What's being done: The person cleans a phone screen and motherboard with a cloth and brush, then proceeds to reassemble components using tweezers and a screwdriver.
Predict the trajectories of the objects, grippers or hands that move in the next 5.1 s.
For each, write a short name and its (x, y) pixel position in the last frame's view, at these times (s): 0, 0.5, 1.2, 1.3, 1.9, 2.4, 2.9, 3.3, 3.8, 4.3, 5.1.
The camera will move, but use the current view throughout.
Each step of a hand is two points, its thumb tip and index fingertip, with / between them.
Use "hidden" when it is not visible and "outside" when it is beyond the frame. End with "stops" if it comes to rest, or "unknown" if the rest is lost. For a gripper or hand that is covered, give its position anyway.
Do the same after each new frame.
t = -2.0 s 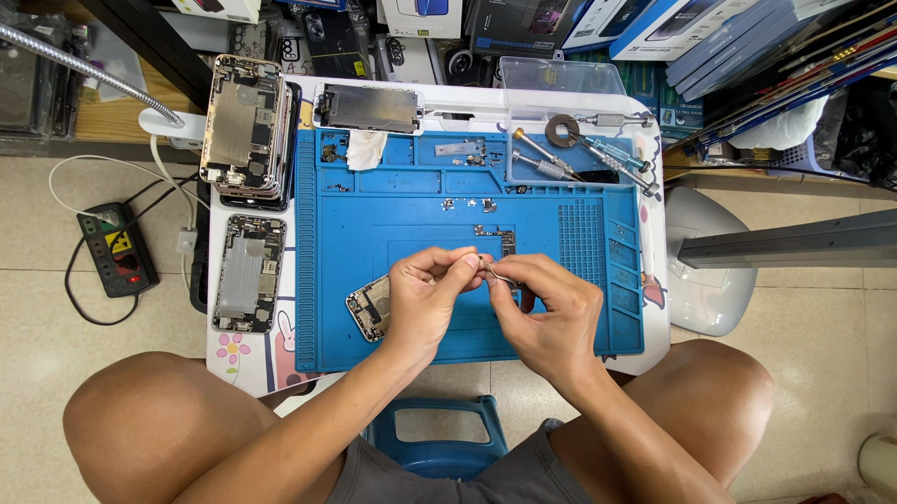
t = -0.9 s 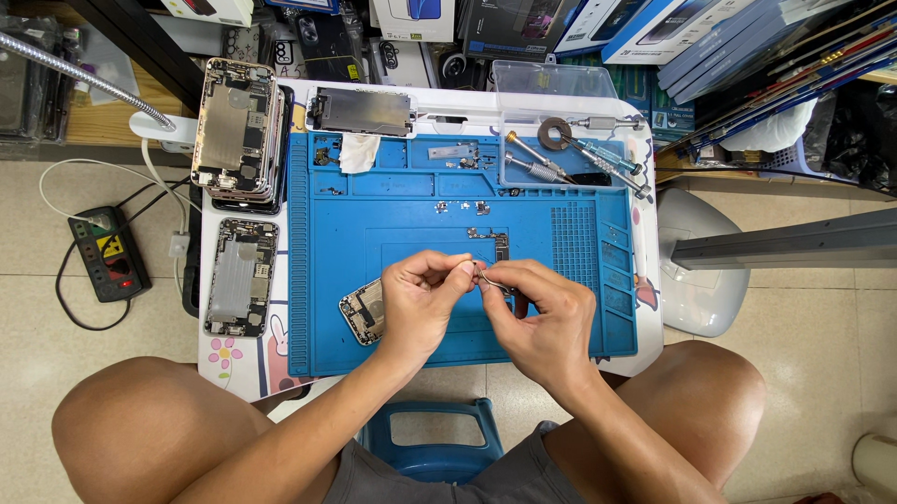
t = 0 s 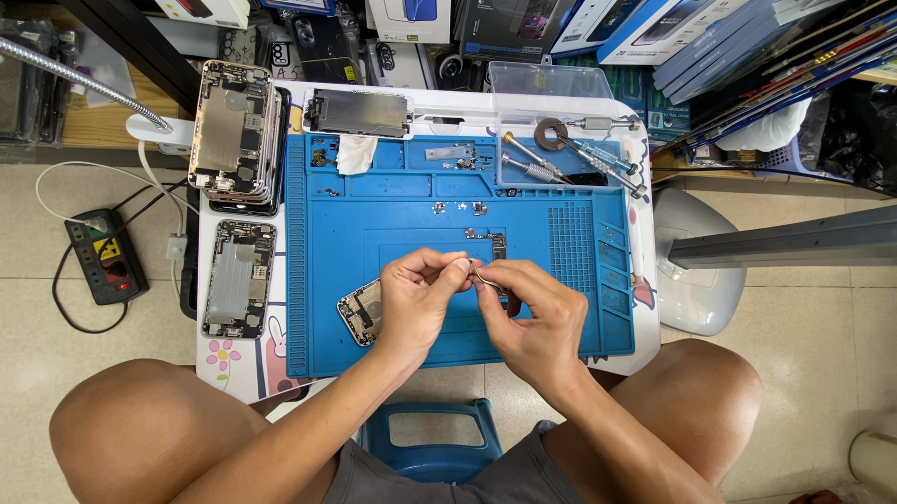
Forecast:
curved metal tweezers: (492, 283) (494, 282) (488, 272) (491, 271) (488, 268) (494, 265) stops
left hand: (470, 264)/(468, 253) (477, 262)/(474, 250) (469, 268)/(474, 256) (470, 265)/(478, 254) (466, 260)/(479, 247) (471, 267)/(487, 248) (470, 263)/(486, 250) stops
right hand: (482, 276)/(472, 277) (486, 274)/(475, 276) (483, 275)/(470, 266) (484, 275)/(471, 264) (483, 277)/(474, 262) (488, 275)/(479, 259) (486, 275)/(480, 257) (488, 276)/(477, 260) (487, 277)/(475, 262) (490, 277)/(476, 264) (497, 280)/(480, 270)

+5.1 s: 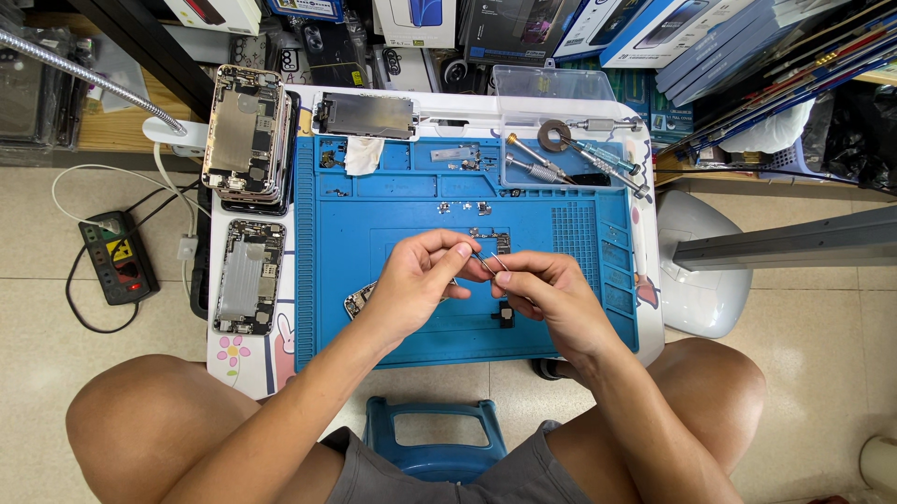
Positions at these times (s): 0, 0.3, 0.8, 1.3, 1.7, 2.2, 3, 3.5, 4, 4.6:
curved metal tweezers: (500, 265) (500, 265) (500, 265) (500, 267) (504, 270) (523, 242) (512, 245) (513, 246) (511, 249) (509, 263)
tiny dark phone component: (479, 260) (479, 259) (478, 258) (477, 261) (488, 269) (508, 243) (497, 259) (502, 267) (505, 274) (486, 247)
left hand: (469, 248)/(483, 248) (467, 246)/(481, 247) (465, 245)/(481, 247) (466, 248)/(481, 251) (459, 241)/(473, 245) (449, 244)/(459, 244) (484, 266)/(492, 255) (487, 279)/(498, 276) (492, 287)/(496, 303) (485, 254)/(475, 247)
right hand: (500, 277)/(484, 266) (501, 278)/(484, 268) (501, 279)/(483, 267) (499, 281)/(482, 270) (501, 285)/(483, 272) (516, 253)/(507, 234) (501, 254)/(497, 236) (503, 254)/(497, 239) (502, 256)/(495, 239) (497, 270)/(484, 257)

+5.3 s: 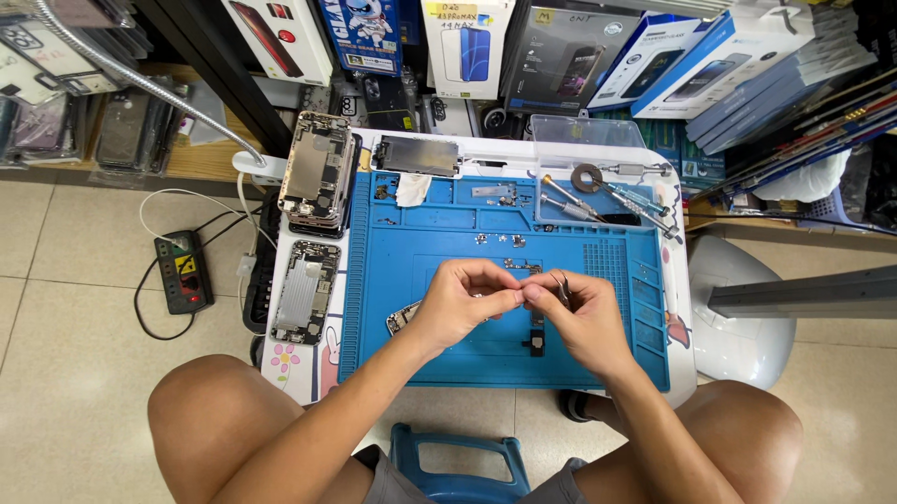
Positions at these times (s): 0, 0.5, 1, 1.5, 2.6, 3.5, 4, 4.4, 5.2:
curved metal tweezers: (565, 290) (569, 274) (556, 267) (551, 276) (545, 283) (599, 277) (619, 292) (622, 299) (603, 292)
gold phone back housing: (406, 318) (406, 318) (406, 318) (406, 318) (406, 318) (406, 318) (406, 318) (406, 318) (454, 313)
tiny dark phone component: (521, 291) (538, 267) (539, 262) (541, 269) (523, 271) hidden hidden hidden hidden
left hand: (523, 299)/(522, 286) (502, 280)/(512, 259) (391, 163)/(406, 154) (389, 177)/(410, 173) (514, 279)/(517, 273) (403, 216)/(402, 234) (401, 220)/(403, 240) (438, 259)/(432, 272) (454, 339)/(453, 289)
right hand: (525, 288)/(517, 285) (549, 265)/(533, 269) (548, 261)/(539, 265) (550, 266)/(544, 268) (533, 270)/(529, 274) (573, 264)/(586, 250) (597, 283)/(607, 269) (607, 291)/(610, 285) (600, 283)/(603, 275)

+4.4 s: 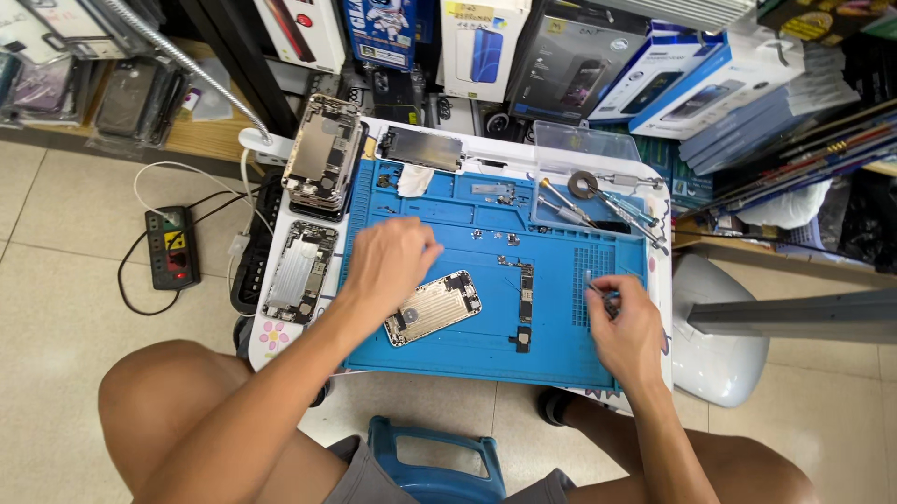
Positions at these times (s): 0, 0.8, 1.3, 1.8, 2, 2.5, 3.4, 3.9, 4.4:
gold phone back housing: (433, 307) (445, 302) (451, 300) (447, 295) (449, 295) (451, 292) (449, 295) (446, 296) (442, 290)
blue-handled precision screwdriver: (629, 209) (629, 209) (629, 209) (629, 209) (629, 209) (666, 207) (606, 265) (600, 265) (522, 290)
left hand: (431, 250)/(424, 261) (440, 330)/(443, 281) (454, 333)/(479, 289) (464, 328)/(476, 297) (465, 328)/(479, 297) (467, 326)/(480, 297) (465, 325)/(477, 297) (466, 325)/(480, 292) (464, 320)/(475, 289)
right hand: (591, 292)/(594, 287) (585, 284)/(588, 277) (605, 247)/(617, 237) (632, 222)/(635, 215) (641, 228)/(648, 217) (668, 210)/(669, 205) (591, 263)/(594, 260) (584, 260)/(579, 264) (503, 291)/(507, 291)

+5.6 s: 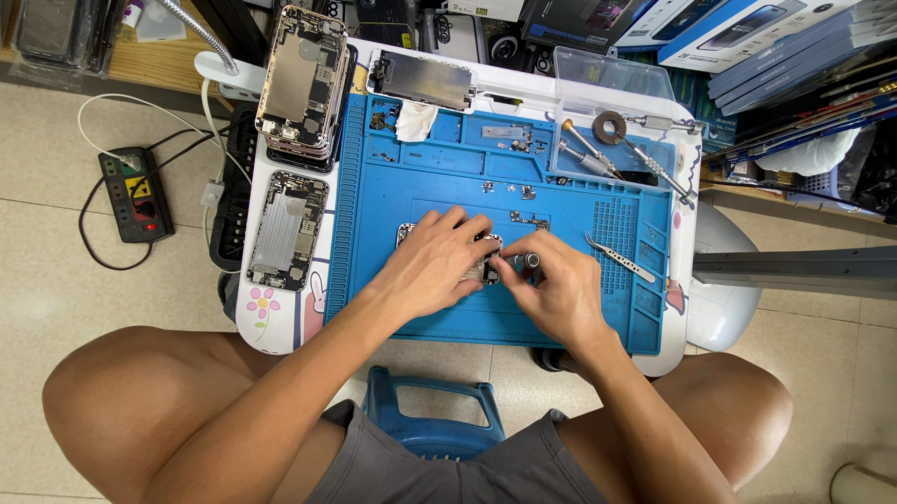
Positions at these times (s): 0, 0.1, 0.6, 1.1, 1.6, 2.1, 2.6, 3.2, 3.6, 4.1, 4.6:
gold phone back housing: (453, 256) (453, 257) (452, 256) (452, 255) (466, 250) (475, 260) (466, 264) stops
blue-handled precision screwdriver: (523, 260) (526, 257) (502, 242) (498, 239) hidden hidden hidden hidden hidden hidden hidden
right hand: (499, 258)/(504, 252) (501, 256)/(512, 239) (504, 244)/(498, 234) (506, 246)/(502, 235) (520, 240)/(514, 234) (516, 254)/(520, 247) (508, 257)/(511, 251) stops

